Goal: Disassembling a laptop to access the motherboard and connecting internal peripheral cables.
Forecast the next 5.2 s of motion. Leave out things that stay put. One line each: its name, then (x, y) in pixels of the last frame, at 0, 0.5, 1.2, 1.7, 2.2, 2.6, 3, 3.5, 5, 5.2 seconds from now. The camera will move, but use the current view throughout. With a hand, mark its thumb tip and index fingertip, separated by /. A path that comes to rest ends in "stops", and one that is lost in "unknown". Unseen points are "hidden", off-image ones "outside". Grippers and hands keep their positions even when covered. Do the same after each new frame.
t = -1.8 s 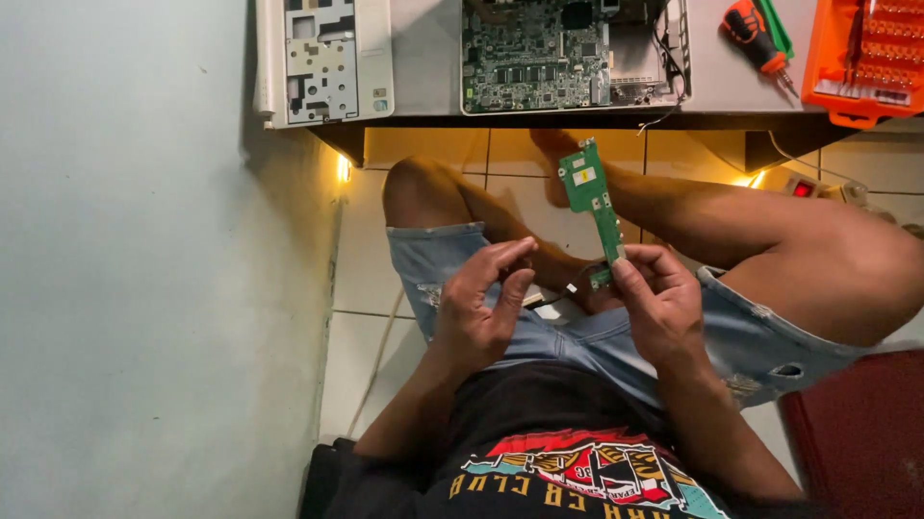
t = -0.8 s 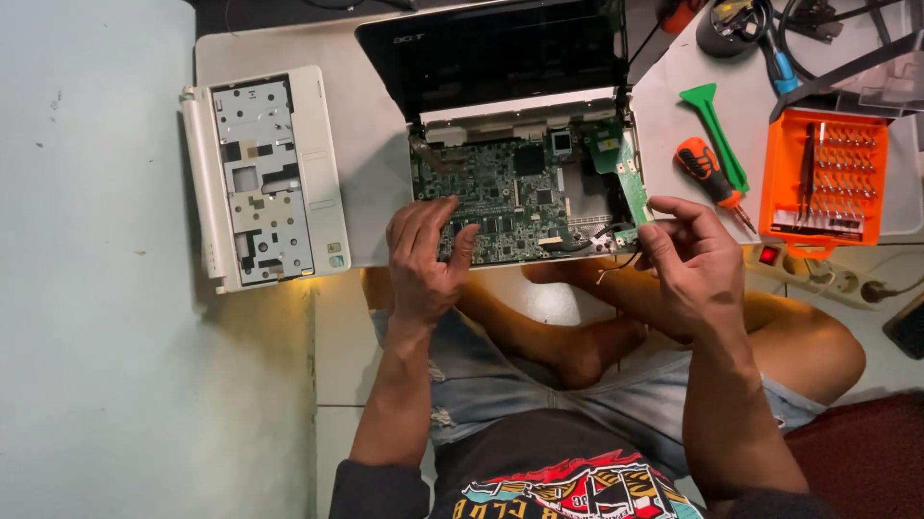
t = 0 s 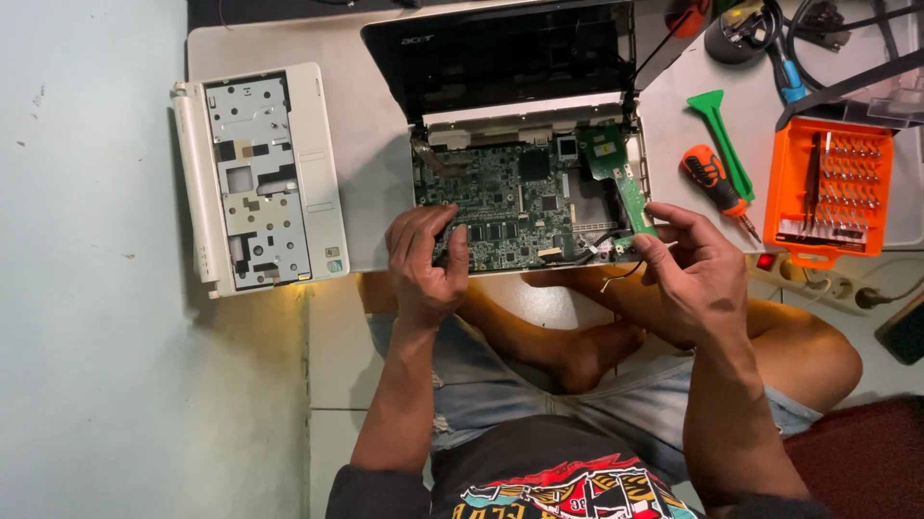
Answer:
narrow green daughterboard with black cable: (625, 185) (641, 185) (639, 182) (643, 185) (643, 185) (643, 185) (643, 185) (643, 185) (657, 155) (651, 157)
left hand: (464, 226)/(458, 207) (464, 228)/(459, 209) (462, 228)/(458, 209) (460, 230)/(456, 213) (461, 235)/(462, 218) (460, 238)/(463, 225) (458, 236)/(461, 222) (463, 233)/(460, 217) (540, 258)/(517, 218) (553, 265)/(527, 220)
right hand: (640, 237)/(652, 208) (658, 241)/(673, 214) (646, 239)/(665, 213) (663, 244)/(684, 215) (668, 307)/(684, 287) (639, 354)/(651, 335) (618, 382)/(624, 363) (601, 358)/(602, 339) (598, 241)/(590, 225) (600, 244)/(590, 225)

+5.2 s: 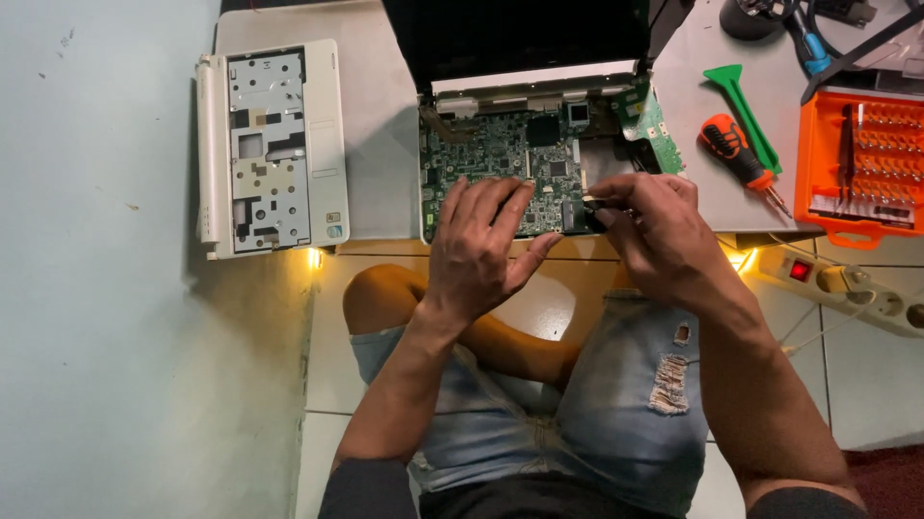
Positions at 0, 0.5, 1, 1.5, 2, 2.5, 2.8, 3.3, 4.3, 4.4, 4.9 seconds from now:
narrow green daughterboard with black cable: (657, 133) (662, 134) (670, 133) (672, 125) (669, 118) (665, 114) (662, 111) (661, 113) (665, 99) stops
green laptop motherboard: (501, 167) (505, 165) (505, 151) (513, 129) (507, 129) (506, 128) (510, 129) (514, 129) (528, 95) stops
left hand: (557, 233)/(531, 183) (554, 219)/(545, 193) (552, 195)/(543, 167) (574, 152)/(564, 133) (568, 143)/(565, 125) (557, 143)/(562, 133) (551, 139)/(559, 136) (548, 137)/(556, 136) (524, 90)/(530, 98) stops
right hand: (606, 213)/(595, 190) (618, 203)/(605, 181) (617, 204)/(613, 200) (615, 183)/(604, 181) (604, 158)/(590, 156) (607, 155)/(590, 151) (613, 153)/(589, 151) (617, 145)/(585, 150) (600, 87)/(591, 89) (601, 86)/(592, 88) (608, 88)/(597, 93)

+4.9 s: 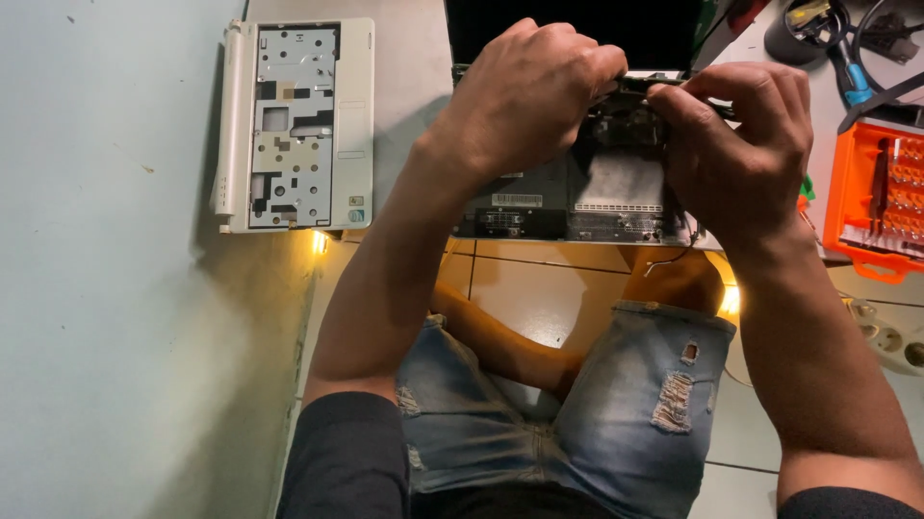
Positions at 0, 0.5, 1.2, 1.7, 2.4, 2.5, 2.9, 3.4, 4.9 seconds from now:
narrow green daughterboard with black cable: (722, 110) (722, 108) (682, 82) (695, 90) (722, 133) (730, 132) (731, 123) (744, 131) (732, 138)
green laptop motherboard: (575, 91) (573, 85) (553, 76) (552, 84) (586, 99) (589, 95) (579, 85) (582, 83) (589, 94)
left hand: (576, 81)/(584, 93) (573, 82)/(586, 89) (576, 85)/(567, 98) (566, 96)/(570, 100) (613, 64)/(576, 61) (620, 62)/(564, 63) (629, 57)/(548, 61) (595, 88)/(552, 74) (535, 37)/outside
right hand: (665, 91)/(655, 94) (666, 83)/(654, 91) (645, 98)/(642, 115) (658, 166)/(649, 162) (555, 196)/(552, 145) (552, 199)/(551, 147) (563, 177)/(567, 138) (554, 178)/(562, 128) (556, 184)/(572, 129)

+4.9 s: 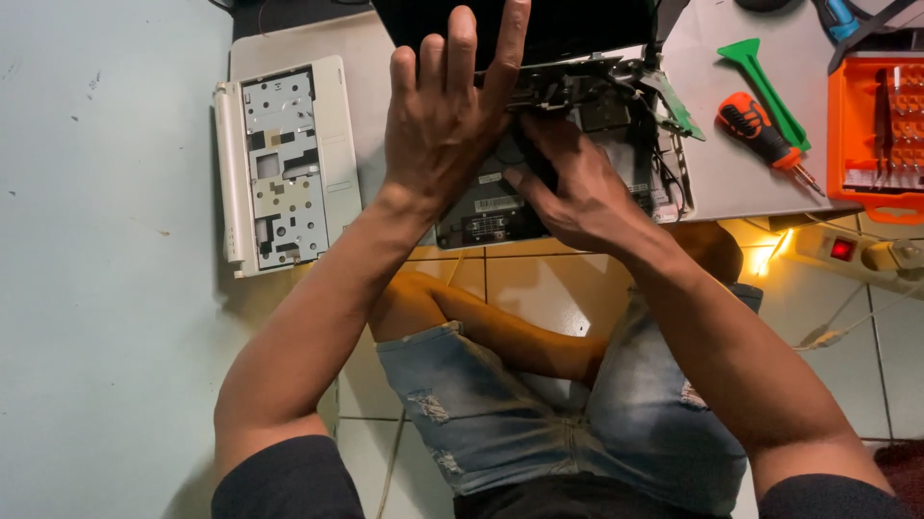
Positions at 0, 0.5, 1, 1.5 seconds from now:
narrow green daughterboard with black cable: (670, 101) (682, 98) (684, 108) (666, 152)
green laptop motherboard: (524, 87) (532, 75) (534, 84) (522, 155)
left hand: (468, 44)/outside (515, 37)/outside (513, 42)/outside (476, 129)/(518, 100)
right hand: (517, 177)/(525, 122) (507, 170)/(530, 115) (540, 193)/(558, 131) (685, 211)/(698, 181)

